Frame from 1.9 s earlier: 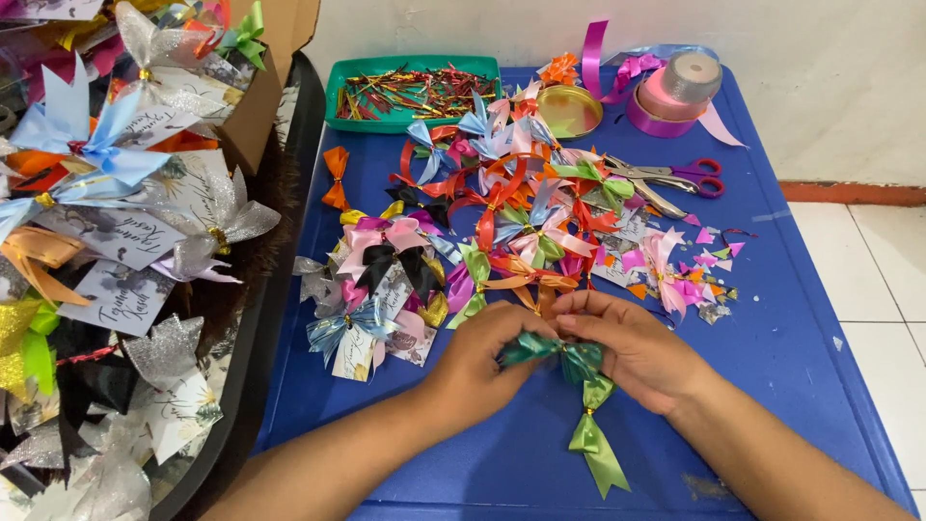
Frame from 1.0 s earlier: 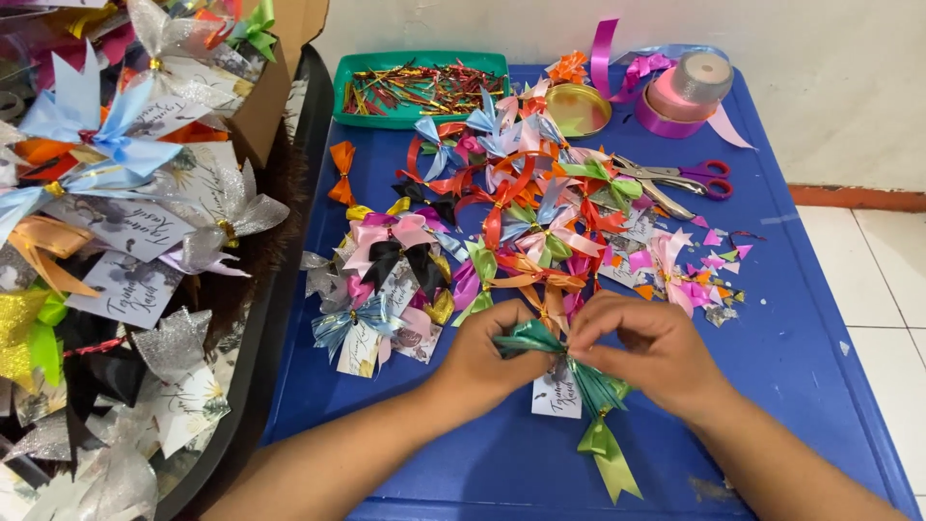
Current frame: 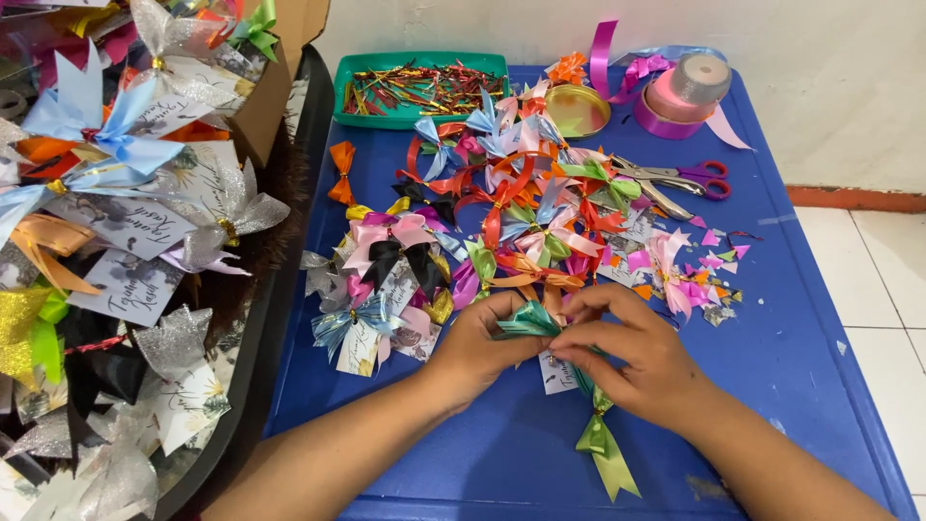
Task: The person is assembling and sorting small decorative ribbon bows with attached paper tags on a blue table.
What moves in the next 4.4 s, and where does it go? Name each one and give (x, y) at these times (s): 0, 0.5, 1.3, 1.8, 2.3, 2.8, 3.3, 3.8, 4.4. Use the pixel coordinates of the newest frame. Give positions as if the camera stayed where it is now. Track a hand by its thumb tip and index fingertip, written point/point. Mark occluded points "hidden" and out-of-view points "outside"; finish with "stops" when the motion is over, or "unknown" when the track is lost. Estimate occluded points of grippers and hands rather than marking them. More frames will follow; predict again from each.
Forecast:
teal ribbon bow with paper tag: (550, 336) (550, 336) (556, 322) (558, 318) (556, 320) (561, 319) (565, 331) (571, 341) (575, 340)
left hand: (542, 345)/(543, 328) (546, 354)/(550, 334) (547, 332)/(545, 306) (541, 323)/(538, 302) (539, 325)/(538, 304) (549, 332)/(548, 311) (547, 339)/(547, 321) (551, 339)/(551, 331) (550, 341)/(553, 331)
right hand: (566, 358)/(558, 348) (562, 361)/(565, 343) (576, 330)/(566, 322) (563, 338)/(553, 329) (564, 328)/(561, 323) (566, 335)/(574, 321) (558, 348)/(556, 311) (558, 359)/(557, 344) (560, 357)/(562, 343)

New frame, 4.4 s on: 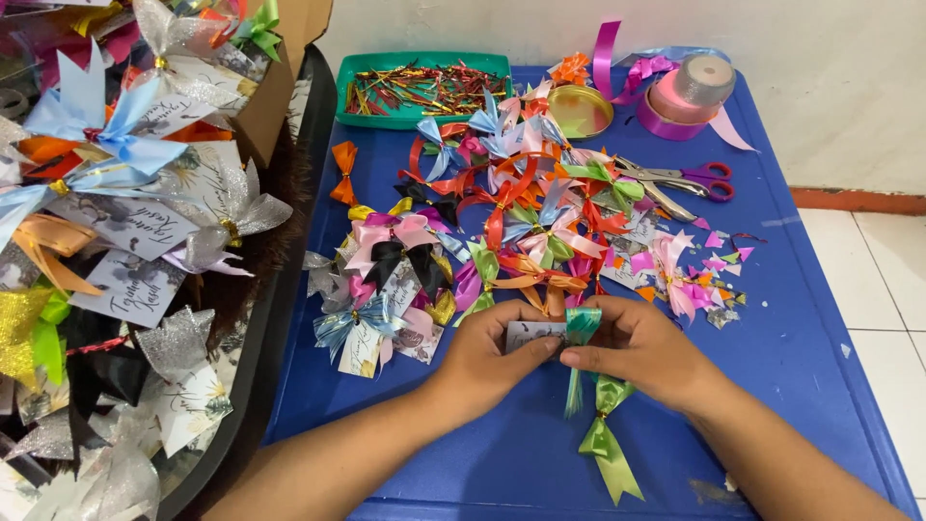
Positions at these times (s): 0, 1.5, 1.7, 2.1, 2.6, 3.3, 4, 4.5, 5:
teal ribbon bow with paper tag: (576, 342) (565, 345) (564, 344) (561, 341) (563, 344) (547, 329) (553, 343) (557, 349) (541, 317)
left hand: (551, 342)/(554, 332) (559, 342)/(547, 332) (556, 344)/(546, 333) (555, 343)/(545, 331) (561, 351)/(550, 366) (542, 337)/(548, 342) (552, 359)/(544, 361) (551, 367)/(534, 372) (547, 322)/(532, 363)
right hand: (561, 359)/(563, 344) (576, 326)/(565, 332) (576, 323)/(565, 336) (583, 317)/(573, 326) (577, 319)/(570, 331) (564, 348)/(553, 324) (568, 354)/(571, 353) (571, 362)/(568, 353) (554, 342)/(542, 308)

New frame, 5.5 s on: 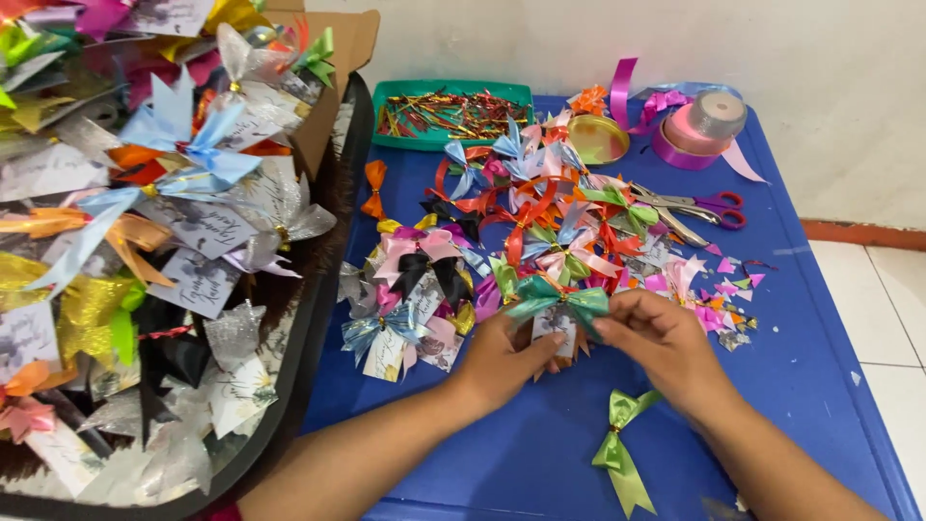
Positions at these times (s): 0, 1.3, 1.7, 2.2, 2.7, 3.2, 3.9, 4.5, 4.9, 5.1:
teal ribbon bow with paper tag: (558, 304) (671, 242) (581, 261) (407, 275) (390, 305) stops
light green ribbon bow: (613, 433) (613, 433) (613, 433) (615, 440) (616, 449) (615, 438) (589, 373) (590, 387) stops
pale pink ribbon bow: hidden hidden hidden hidden hidden hidden (619, 246) (535, 279) (533, 272) (554, 279)
red long-tailed ribbon bow: hidden hidden hidden hidden hidden hidden hidden (577, 323) (570, 279) (576, 288)
left hand: (558, 340)/(560, 326) (559, 402)/(574, 378) (570, 466)/(593, 456) (570, 511)/(601, 506) (572, 501)/(604, 492) (566, 492)/(630, 504) (565, 432)/(595, 394) (554, 292)/(520, 258) (518, 275)/(526, 272) (533, 288)/(539, 287)
right hand: (596, 326)/(596, 317) (662, 295)/(658, 290) (597, 313)/(589, 306) (444, 315)/(445, 322) (582, 299)/(595, 294) (581, 305)/(604, 260) (639, 259)/(640, 245) (585, 295)/(574, 290) (572, 309)/(576, 273) (576, 302)/(590, 248)

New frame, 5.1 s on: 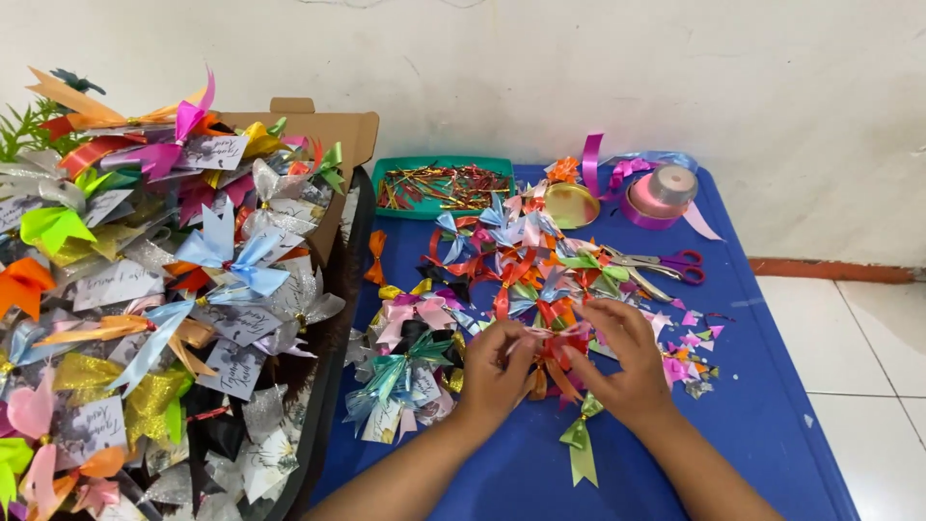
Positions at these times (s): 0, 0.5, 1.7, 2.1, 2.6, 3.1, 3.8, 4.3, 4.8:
pale pink ribbon bow: (547, 336) (594, 294) hidden hidden hidden hidden hidden hidden hidden
light blue ribbon bow: hidden hidden hidden hidden (538, 191) (595, 315) (564, 319) (552, 331) (560, 344)
red long-tailed ribbon bow: (564, 347) (588, 369) (571, 391) (571, 391) (571, 391) (592, 378) (583, 387) stops
left hand: (529, 344)/(534, 343) (575, 390)/(576, 389) (588, 454)/(598, 448) (580, 454)/(593, 443) (581, 452)/(595, 440) (566, 384)/(559, 335) (563, 377)/(564, 333) (543, 353)/(536, 318) (549, 358)/(549, 322)
right hand: (567, 355)/(576, 308) (614, 318)/(615, 308) (546, 338)/(540, 311) (496, 272)/(494, 215) (540, 218)/(537, 193) (613, 333)/(622, 290) (579, 342)/(579, 303) (588, 334)/(599, 302) (583, 350)/(578, 321)

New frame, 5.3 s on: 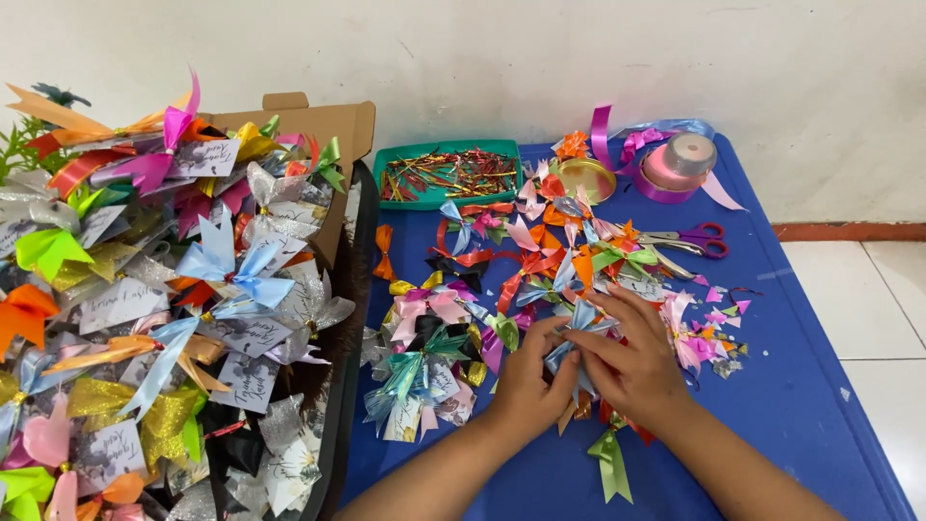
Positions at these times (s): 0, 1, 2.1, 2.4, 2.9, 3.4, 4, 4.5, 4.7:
light green ribbon bow: (611, 436) (611, 436) (611, 436) (611, 436) (608, 458) (634, 390) (629, 399) stops
light blue ribbon bow: (576, 336) (572, 355) (592, 318) (586, 325) (662, 285) hidden hidden hidden hidden
red ribbon bow: hidden hidden hidden hidden hidden hidden (548, 176) (559, 161) (613, 209)
red long-tailed ribbon bow: (616, 405) (616, 405) (616, 405) (616, 405) (584, 363) (577, 351) hidden hidden hidden
left hand: (574, 360)/(566, 319) (575, 367)/(579, 338) (577, 361)/(578, 340) (570, 353)/(576, 340) (631, 479)/(647, 410) (591, 411)/(606, 398) (604, 445)/(605, 402) (603, 425)/(598, 402) (607, 422)/(608, 387)
right hand: (584, 352)/(568, 337) (598, 362)/(584, 349) (606, 338)/(598, 326) (600, 348)/(595, 333) (676, 295)/(678, 279) (653, 297)/(652, 276) (545, 190)/(543, 169) (584, 157)/(577, 146) (649, 206)/(639, 179)

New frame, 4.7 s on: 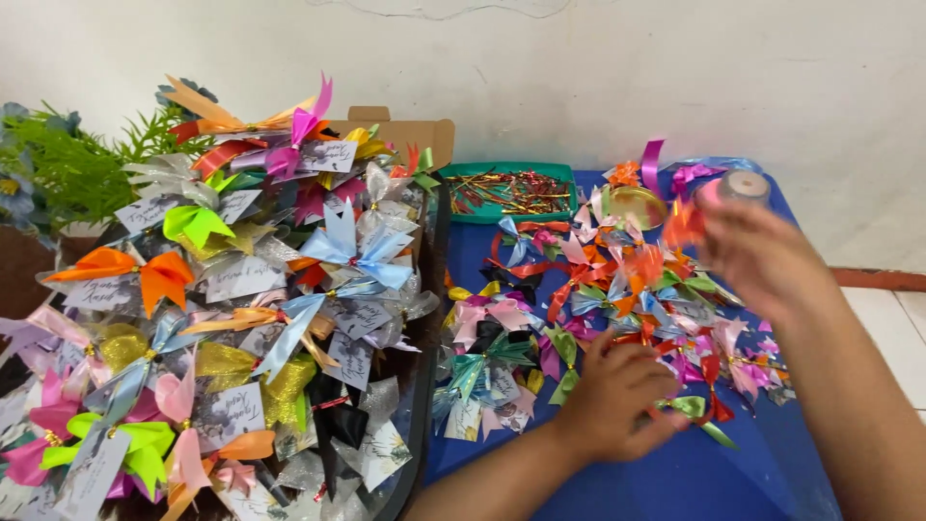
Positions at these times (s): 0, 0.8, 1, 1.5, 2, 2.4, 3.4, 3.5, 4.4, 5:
light green ribbon bow: (690, 410) (631, 413) stops
red ribbon bow: (680, 229) (636, 353) (632, 348) (640, 350) (647, 352) (645, 363) (649, 356) stops
left hand: (681, 422)/(678, 390) (630, 356)/(605, 315) (622, 350)/(623, 328) (626, 351)/(621, 347) (631, 355)/(628, 351) (638, 364)/(627, 336) (639, 362)/(636, 340) (642, 362)/(638, 340) (638, 359)/(630, 337) (634, 358)/(624, 335)
right hand: (718, 227)/(708, 202) (650, 379)/(653, 351) (649, 370)/(649, 349) (657, 370)/(655, 340) (654, 371)/(658, 357) (669, 369)/(673, 360) (660, 367)/(660, 348) (662, 365)/(664, 352) (652, 373)/(652, 346) (654, 372)/(653, 358)

